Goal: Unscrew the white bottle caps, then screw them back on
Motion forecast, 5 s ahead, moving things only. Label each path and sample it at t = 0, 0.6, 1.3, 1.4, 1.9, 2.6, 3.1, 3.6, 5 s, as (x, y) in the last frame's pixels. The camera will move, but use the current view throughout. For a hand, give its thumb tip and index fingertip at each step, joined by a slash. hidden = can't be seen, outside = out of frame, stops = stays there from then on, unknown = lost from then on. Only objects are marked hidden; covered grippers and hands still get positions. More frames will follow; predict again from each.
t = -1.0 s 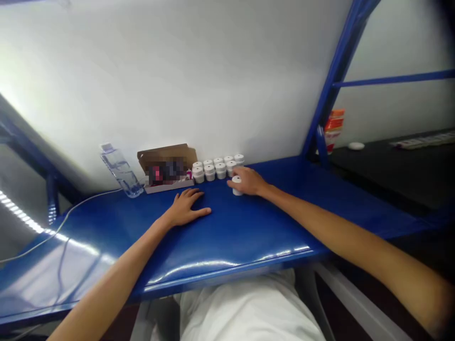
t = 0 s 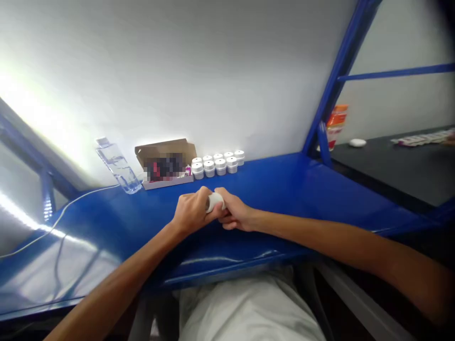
small white bottle: (211, 203) (192, 182) (195, 193) (191, 192) (190, 191) (180, 191) (172, 186) stops
white bottle cap: (219, 201) (245, 162) (252, 161) (251, 159) stops
small white bottle: (240, 161) (240, 161) (240, 161) (240, 161) (240, 161) (244, 169) (233, 198) (209, 194) (205, 191)
white bottle cap: (240, 153) (240, 153) (240, 153) (240, 153) (240, 153) (244, 163) (234, 187) (221, 195) (256, 164)
left hand: (219, 203)/(211, 198) (192, 179)/(191, 181) (200, 197)/(193, 189) (197, 196)/(191, 188) (195, 195)/(189, 188) (184, 195)/(181, 187) (178, 189)/(172, 178) (214, 204)/(210, 181) (205, 186)/(203, 188)
right hand: (213, 190)/(219, 206) (242, 167)/(247, 158) (252, 167)/(256, 166) (251, 169)/(251, 165) (251, 168)/(250, 161) (242, 169)/(242, 161) (225, 188)/(233, 188) (218, 183)/(215, 193) (253, 167)/(260, 164)

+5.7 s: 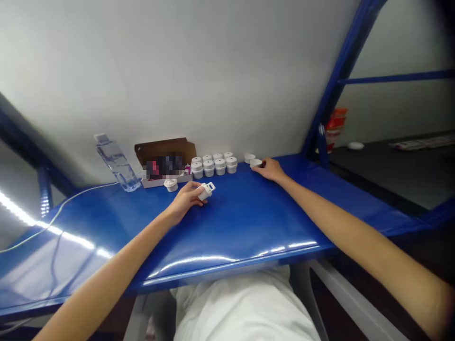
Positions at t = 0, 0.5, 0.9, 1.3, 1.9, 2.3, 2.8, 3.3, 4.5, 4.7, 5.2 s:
small white bottle: (205, 191) (200, 195) (182, 195) (172, 186) (169, 192) stops
small white bottle: (232, 169) (232, 169) (234, 172) (232, 185) (212, 202) (207, 192) (198, 187) (201, 191) (201, 196) (189, 193) (184, 191)
white bottle cap: (231, 161) (231, 161) (234, 165) (233, 176) (220, 203) (215, 192) (240, 170) (240, 169) hidden hidden (241, 161)
small white bottle: hidden hidden hidden hidden (230, 162) (230, 162) (230, 162) (230, 162) (229, 165) (236, 180) (221, 196)
white bottle cap: (228, 154) (228, 154) (228, 154) (228, 154) (228, 154) (228, 154) (228, 154) (228, 154) (228, 157) (236, 172) (227, 190)
left hand: (207, 188)/(203, 189) (206, 202)/(202, 191) (189, 201)/(183, 191) (181, 194)/(169, 183) (213, 200)/(213, 195) (204, 183)/(201, 189) (195, 177)/(196, 185) (198, 181)/(198, 190) (206, 202)/(203, 192) (193, 197)/(187, 190) (204, 194)/(199, 182)
right hand: (253, 168)/(260, 166) (246, 166)/(250, 151) (234, 176)/(230, 164) (229, 183)/(228, 176) (211, 187)/(214, 206) (210, 193)/(211, 192) (238, 176)/(247, 178) (237, 175)/(245, 180) (233, 167)/(227, 159) (235, 176)/(234, 167) (219, 183)/(225, 187)

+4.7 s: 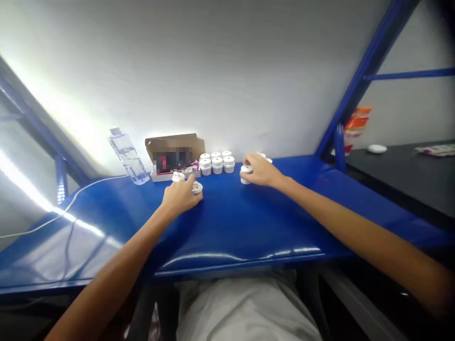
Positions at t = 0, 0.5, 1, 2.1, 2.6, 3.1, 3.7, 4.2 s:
small white bottle: (245, 178) (230, 193) (223, 194) (218, 188) (210, 184) (215, 186) (216, 194) (202, 187)
white bottle cap: (246, 170) (236, 187) (233, 193) (228, 187) (240, 176) (256, 165) stops
left hand: (201, 193)/(195, 185) (212, 190)/(207, 178) (229, 195)/(224, 191) (215, 179)/(214, 187) (209, 179)/(209, 183) (216, 190)/(208, 184) (221, 200)/(222, 186) (205, 190)/(206, 180)
right hand: (244, 174)/(243, 165) (228, 180)/(234, 185) (226, 180)/(229, 187) (230, 196)/(229, 180) (240, 183)/(235, 171) (253, 170)/(253, 161) (247, 177)/(245, 174) (228, 171)/(225, 162)

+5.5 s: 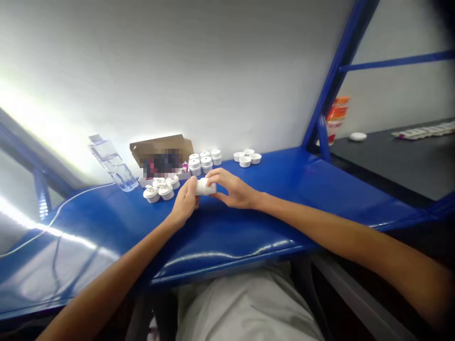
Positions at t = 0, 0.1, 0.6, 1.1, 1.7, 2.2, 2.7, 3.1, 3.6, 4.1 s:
small white bottle: (201, 188) (199, 187) (201, 188) (202, 189) (201, 192) (199, 190) (187, 191) (178, 189) stops
white bottle cap: (211, 186) (212, 182) (231, 169) (228, 158) stops
small white bottle: (217, 160) (217, 160) (217, 160) (217, 160) (217, 160) (217, 160) (219, 168) (221, 183) (207, 196) (199, 188)
white bottle cap: (215, 152) (215, 152) (215, 152) (215, 152) (215, 152) (215, 152) (217, 161) (220, 175) (215, 196) (206, 188)
right hand: (211, 193)/(208, 186) (216, 189)/(210, 184) (232, 174)/(233, 166) (225, 184)/(224, 177) (225, 179)/(226, 172) (225, 173)/(224, 166) (218, 165)/(218, 161) (221, 183)/(220, 173) (204, 181)/(211, 200) (206, 196)/(204, 187)

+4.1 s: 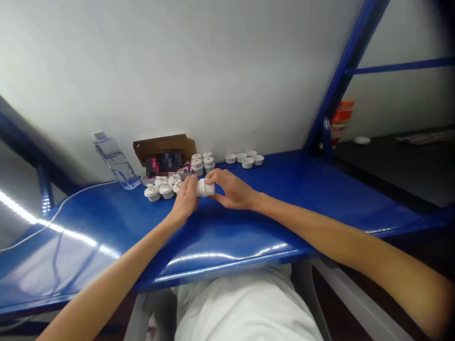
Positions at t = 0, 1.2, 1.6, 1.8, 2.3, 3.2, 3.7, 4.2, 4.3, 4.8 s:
small white bottle: (201, 188) (203, 189) (205, 190) (206, 192) (208, 193) (208, 193) (206, 195) (199, 193) (197, 190) (194, 188)
white bottle cap: (210, 188) (230, 166) stops
small white bottle: (210, 168) (210, 168) (210, 168) (210, 168) (210, 168) (210, 168) (210, 168) (210, 168) (210, 168) (213, 186)
white bottle cap: (209, 161) (209, 161) (209, 161) (209, 161) (209, 161) (209, 161) (209, 161) (209, 161) (209, 161) (213, 177)
right hand: (208, 197)/(206, 187) (229, 178)/(229, 174) (223, 183)/(220, 170) (221, 183)/(220, 168) (221, 183)/(219, 169) (221, 182)/(222, 175) (221, 182)/(221, 175) (221, 183)/(221, 174) (221, 183)/(218, 169) (210, 183)/(210, 174)

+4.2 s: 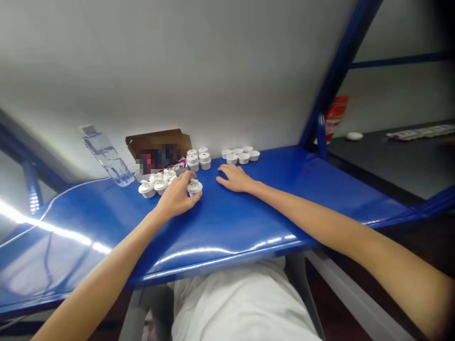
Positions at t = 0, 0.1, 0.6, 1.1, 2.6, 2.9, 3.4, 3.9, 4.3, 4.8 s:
small white bottle: (195, 189) (192, 185) (188, 184) hidden (184, 181) stops
small white bottle: (205, 165) (205, 165) (209, 182) (205, 189) (204, 190) (205, 191) (206, 192) (207, 194) (200, 198) (180, 196)
white bottle cap: (205, 156) (205, 156) (209, 173) (213, 190) (224, 170) (222, 169) (214, 156) stops
small white bottle: hidden hidden (203, 159) (203, 159) (203, 159) (203, 159) (203, 159) (203, 159) (205, 169) (216, 187)
white bottle cap: (203, 150) (203, 150) (203, 150) (203, 150) (203, 150) (203, 150) (203, 150) (203, 150) (205, 162) (220, 179)
left hand: (199, 192)/(198, 179) (197, 190)/(197, 178) (191, 188)/(195, 176) (209, 193)/(204, 185) (208, 197)/(210, 185) (209, 196)/(211, 186) (210, 195)/(210, 187) (211, 196)/(207, 189) (200, 206)/(205, 191) (187, 202)/(177, 193)
right hand: (217, 179)/(217, 170) (217, 178)/(214, 165) (206, 179)/(206, 170) (202, 178)/(209, 194) (224, 173)/(229, 166) (224, 180)/(227, 179) (223, 183)/(220, 175) (209, 165)/(207, 156) (205, 164)/(204, 160) (213, 170)/(222, 180)

